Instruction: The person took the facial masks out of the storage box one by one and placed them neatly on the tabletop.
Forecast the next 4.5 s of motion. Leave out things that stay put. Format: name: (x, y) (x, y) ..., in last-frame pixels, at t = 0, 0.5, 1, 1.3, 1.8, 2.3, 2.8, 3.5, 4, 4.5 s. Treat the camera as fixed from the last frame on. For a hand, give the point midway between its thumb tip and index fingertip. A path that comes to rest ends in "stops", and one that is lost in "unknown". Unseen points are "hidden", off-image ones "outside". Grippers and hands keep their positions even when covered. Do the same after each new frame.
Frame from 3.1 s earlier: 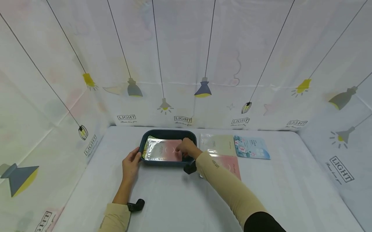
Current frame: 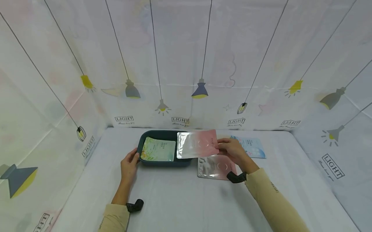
pink and silver facial mask packet: (198, 144) (209, 147) (226, 149) (236, 153) (247, 161) (253, 165) (256, 170) stops
right hand: (219, 143) (231, 146) (248, 148) (258, 152) (268, 160) (273, 166) (276, 170) (277, 168) (267, 158) (256, 152)

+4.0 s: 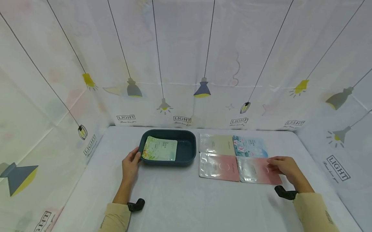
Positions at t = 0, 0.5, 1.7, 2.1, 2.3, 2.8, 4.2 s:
right hand: (270, 159) (259, 152) (217, 138) (203, 134) (197, 134) (184, 140) (178, 147)

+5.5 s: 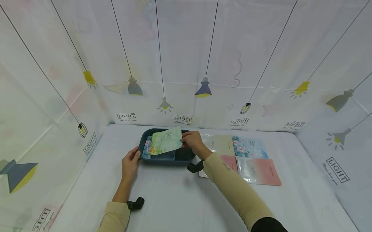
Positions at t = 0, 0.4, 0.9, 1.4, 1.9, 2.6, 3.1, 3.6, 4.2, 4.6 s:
green floral facial mask packet: (167, 141) (174, 139) (185, 138) (200, 143) (217, 159) (220, 184) (221, 191) stops
right hand: (185, 138) (193, 136) (205, 135) (222, 142) (238, 158) (240, 182) (241, 193) (243, 184) (234, 162) (225, 150)

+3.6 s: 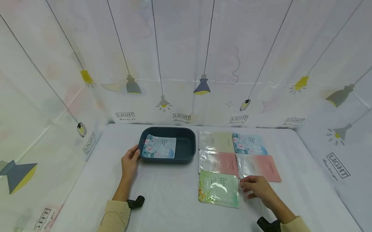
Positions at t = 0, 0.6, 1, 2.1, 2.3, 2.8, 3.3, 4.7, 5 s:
right hand: (243, 181) (234, 160) (224, 148) (192, 131) (187, 132) (178, 143) (178, 145) (179, 141) (182, 139)

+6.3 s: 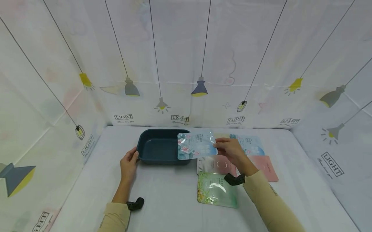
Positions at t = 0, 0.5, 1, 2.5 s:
blue floral facial mask packet: (197, 145) (219, 149) (239, 165) hidden
right hand: (218, 142) (241, 146) (260, 161) unknown

